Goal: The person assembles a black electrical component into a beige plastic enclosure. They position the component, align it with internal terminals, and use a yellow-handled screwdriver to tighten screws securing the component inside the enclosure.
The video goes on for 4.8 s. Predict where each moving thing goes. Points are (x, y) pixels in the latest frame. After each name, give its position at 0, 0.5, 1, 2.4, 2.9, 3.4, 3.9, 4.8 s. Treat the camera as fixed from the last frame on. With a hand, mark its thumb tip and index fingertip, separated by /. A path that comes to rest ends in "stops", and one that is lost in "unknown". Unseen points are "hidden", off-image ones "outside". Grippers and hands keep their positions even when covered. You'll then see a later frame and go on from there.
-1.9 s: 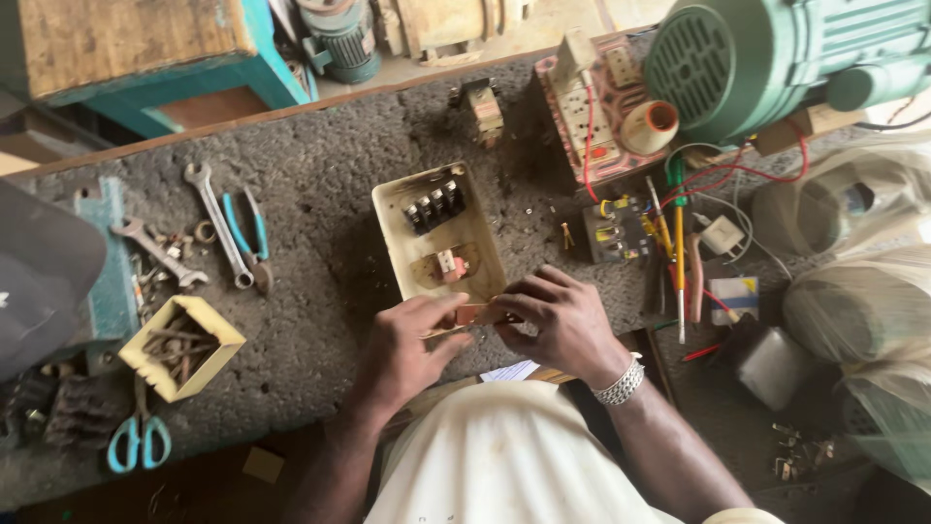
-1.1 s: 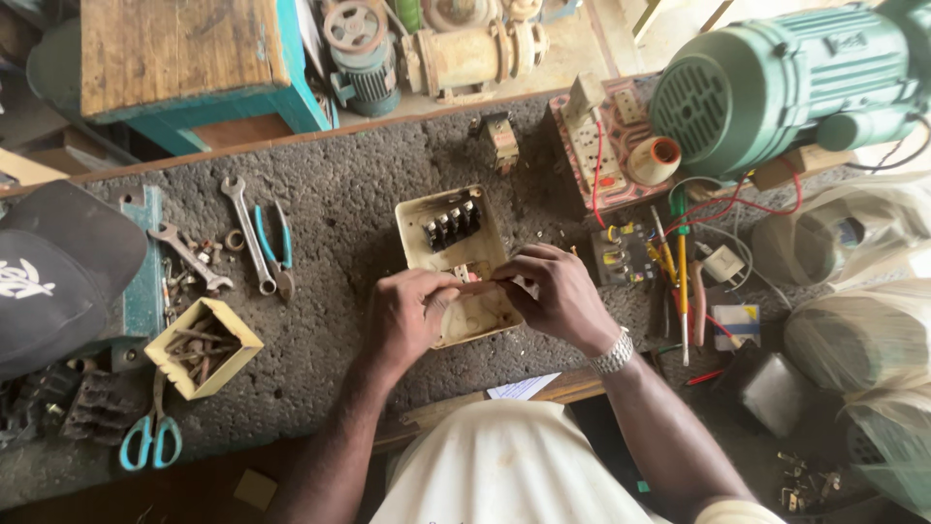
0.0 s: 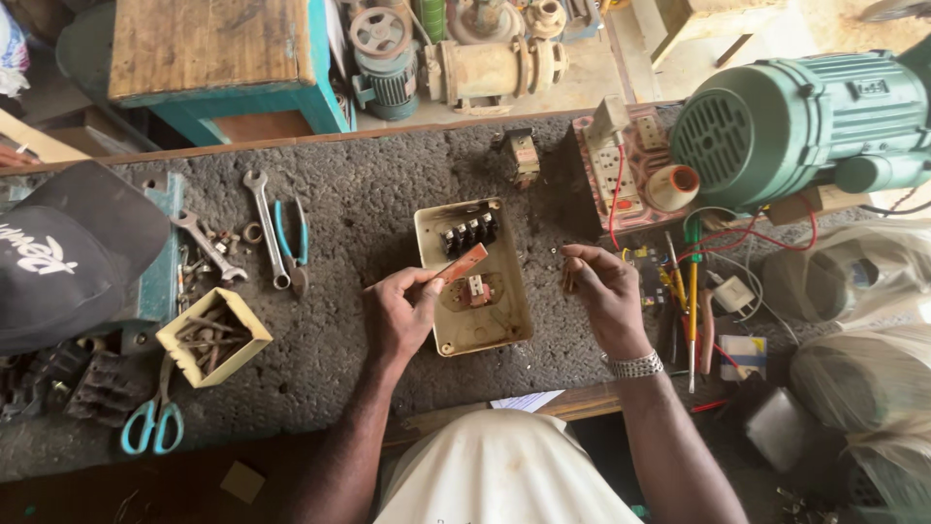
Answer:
flat reddish-brown strip: (460, 266) (471, 266) (487, 263) hidden hidden hidden hidden hidden
thin brass pin: (567, 277) (522, 295) hidden hidden hidden hidden hidden hidden
left hand: (438, 280)/(433, 275) (446, 278)/(442, 271) (463, 262)/(466, 266) (449, 232)/(442, 244) (434, 224)/(428, 237) (433, 223)/(429, 235) stops
right hand: (571, 262)/(563, 254) (538, 304)/(539, 299) (499, 331)/(493, 324) (443, 289)/(430, 273) (430, 273)/(418, 258) (439, 274)/(427, 258) (447, 274)/(427, 257) (436, 264)/(433, 250)

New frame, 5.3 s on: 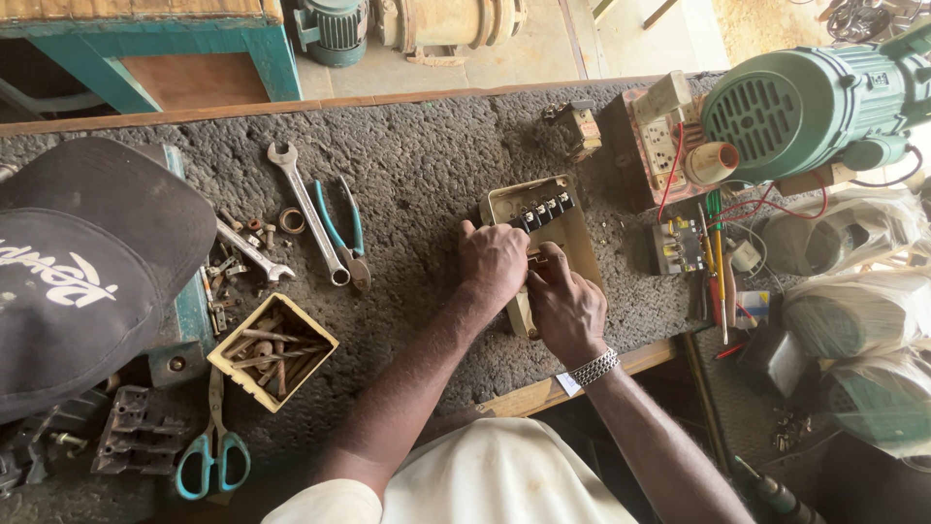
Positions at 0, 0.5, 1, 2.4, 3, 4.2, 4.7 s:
flat reddish-brown strip: hidden hidden hidden (547, 250) (562, 253) (593, 248) (593, 249)
left hand: (517, 243)/(513, 253) (510, 243)/(506, 257) (502, 249)/(502, 258) (534, 271)/(534, 247) (548, 274)/(545, 249) (568, 272)/(564, 248) (567, 268)/(565, 249)
right hand: (536, 290)/(526, 274) (525, 287)/(542, 252) (516, 287)/(547, 241) (640, 254)/(640, 247) (632, 271)/(624, 265) stops

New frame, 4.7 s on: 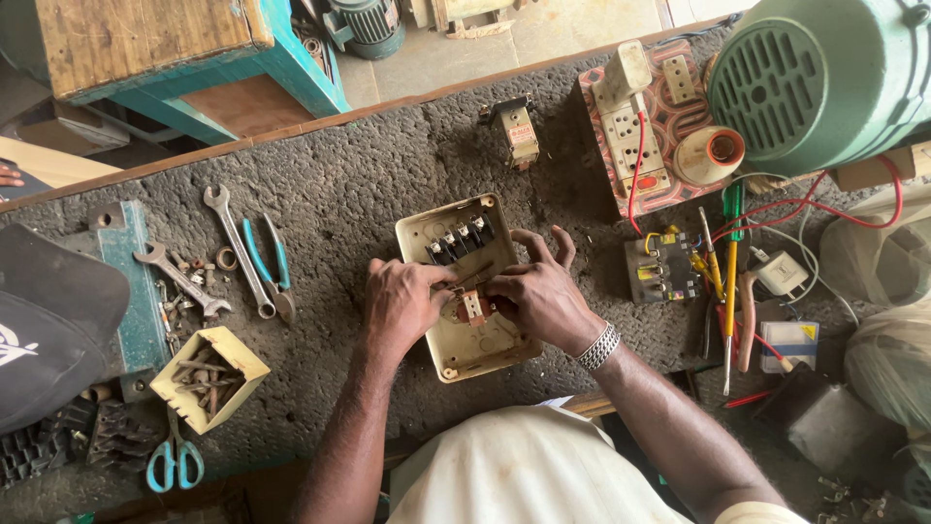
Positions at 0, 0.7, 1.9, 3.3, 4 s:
right hand: (498, 306)/(487, 295) (514, 293)/(494, 283) (504, 307)/(494, 297) (503, 311)/(487, 266) (499, 312)/(490, 269)

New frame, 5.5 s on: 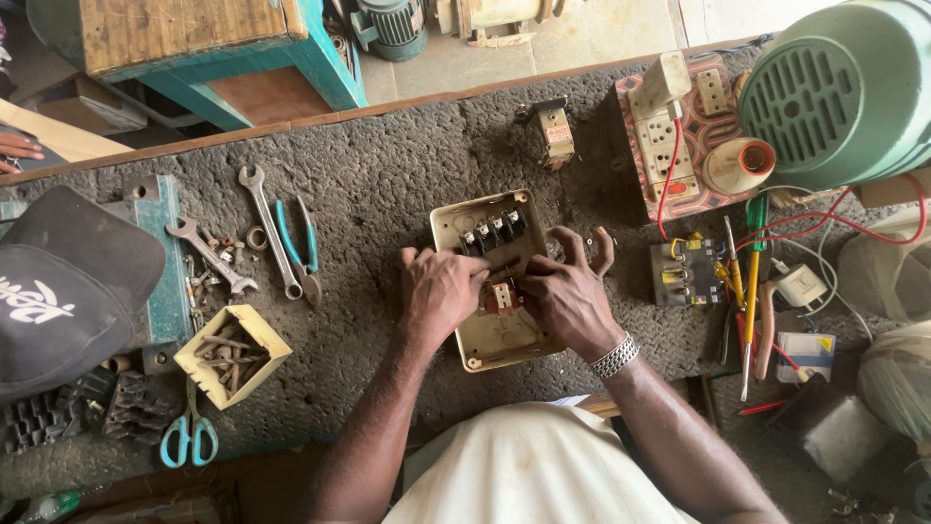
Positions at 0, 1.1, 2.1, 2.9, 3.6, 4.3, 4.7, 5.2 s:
black terminal block with metal contacts: (492, 234) (492, 234) (492, 234) (492, 234) (492, 252) (490, 249) (489, 250) (487, 259)
flat reddish-brown strip: (499, 269) (504, 278) (500, 290) stops
left hand: (482, 278)/(479, 270) (475, 277)/(485, 278) (460, 315)/(469, 314) (464, 294)/(476, 282) (460, 292)/(475, 284) (460, 295)/(470, 287) stops
right hand: (528, 301)/(514, 286) (514, 277)/(517, 262) (524, 301)/(526, 265) (531, 268)/(514, 207) (524, 256)/(513, 227) (521, 251)/(511, 220) (521, 256)/(510, 223) (520, 258)/(508, 229)

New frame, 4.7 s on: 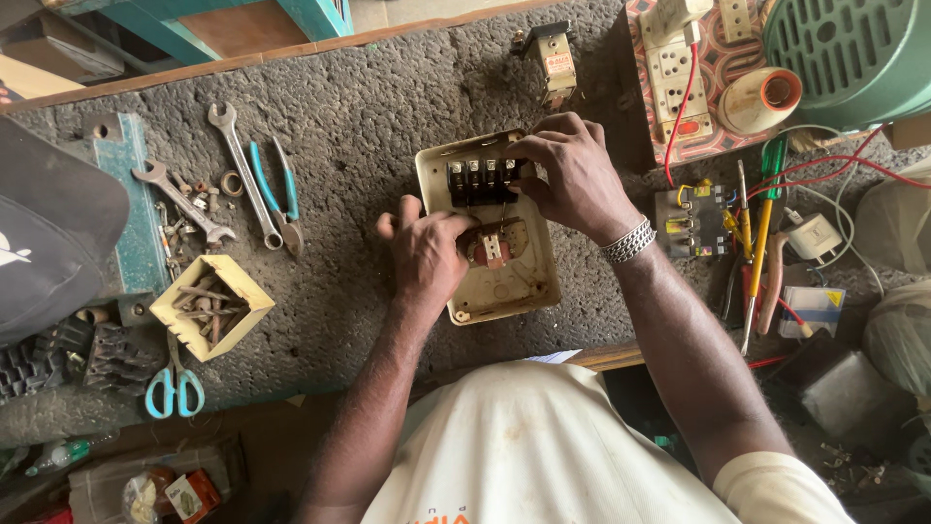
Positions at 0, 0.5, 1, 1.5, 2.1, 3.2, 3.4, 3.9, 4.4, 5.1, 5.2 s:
black terminal block with metal contacts: (484, 180) (482, 191) (482, 187) (488, 190) (488, 191) (492, 195) (493, 195) (494, 197) (496, 201) stops
flat reddish-brown strip: (490, 226) (490, 224) (490, 226) (496, 225) (495, 222) (506, 226) stops
left hand: (452, 235)/(464, 225) (454, 239)/(464, 226) (445, 245)/(461, 225) (467, 243)/(468, 222) (468, 242)/(471, 225) (476, 239)/(480, 228) (475, 238)/(480, 228) (477, 240)/(480, 234) (474, 241)/(480, 239) (457, 242)/(459, 206) (456, 242)/(457, 191)
right hand: (519, 188)/(508, 151) (518, 191)/(505, 158) (520, 191)/(516, 151) (532, 231)/(529, 213) (512, 235)/(513, 214) (522, 234)/(521, 227) (522, 234)/(521, 225) (526, 233)/(522, 223) (533, 231)/(532, 156) (521, 242)/(526, 174) (522, 243)/(527, 175)

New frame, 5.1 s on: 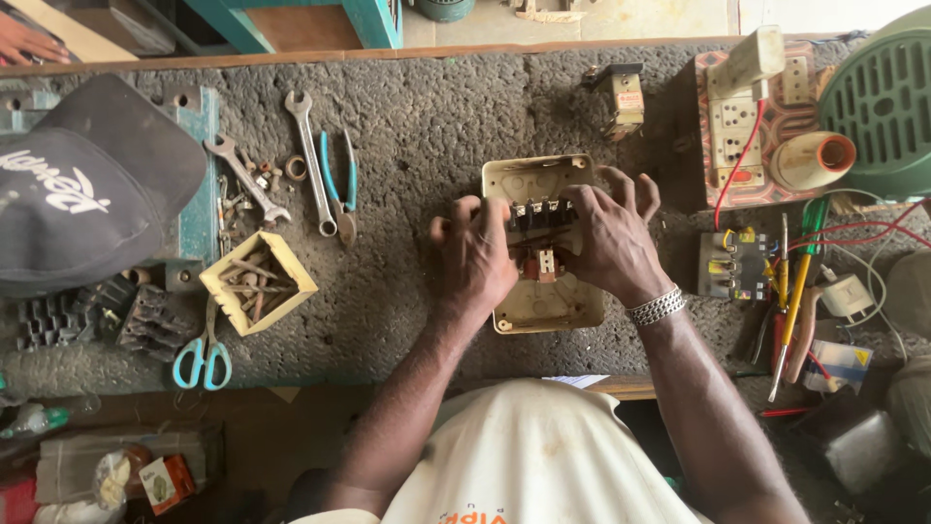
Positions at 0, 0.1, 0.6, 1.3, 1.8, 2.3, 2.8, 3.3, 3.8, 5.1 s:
black terminal block with metal contacts: (540, 217) (541, 215) (536, 219) (538, 211) (537, 216) (535, 212) (534, 223) (543, 223) (544, 224) (512, 170)
beige plastic enclosure: (543, 245) (543, 245) (543, 245) (543, 245) (543, 245) (542, 231) (542, 240) (548, 245) (548, 247) (531, 212)
left hand: (494, 247)/(503, 213) (494, 246)/(504, 199) (493, 225)/(515, 193) (484, 220)/(506, 184) (491, 219)/(512, 186) (493, 218)/(515, 187) (490, 231)/(505, 201) (511, 244)/(517, 203) (521, 253)/(516, 208) (508, 224)/(503, 194)
right hand: (555, 255)/(569, 192) (555, 256)/(570, 193) (549, 256)/(559, 189) (550, 247)/(559, 179) (558, 248)/(558, 179) (552, 231)/(559, 181) (552, 235)/(555, 191) (683, 216)/(681, 171) (636, 241)/(638, 231) (518, 194)/(499, 196)

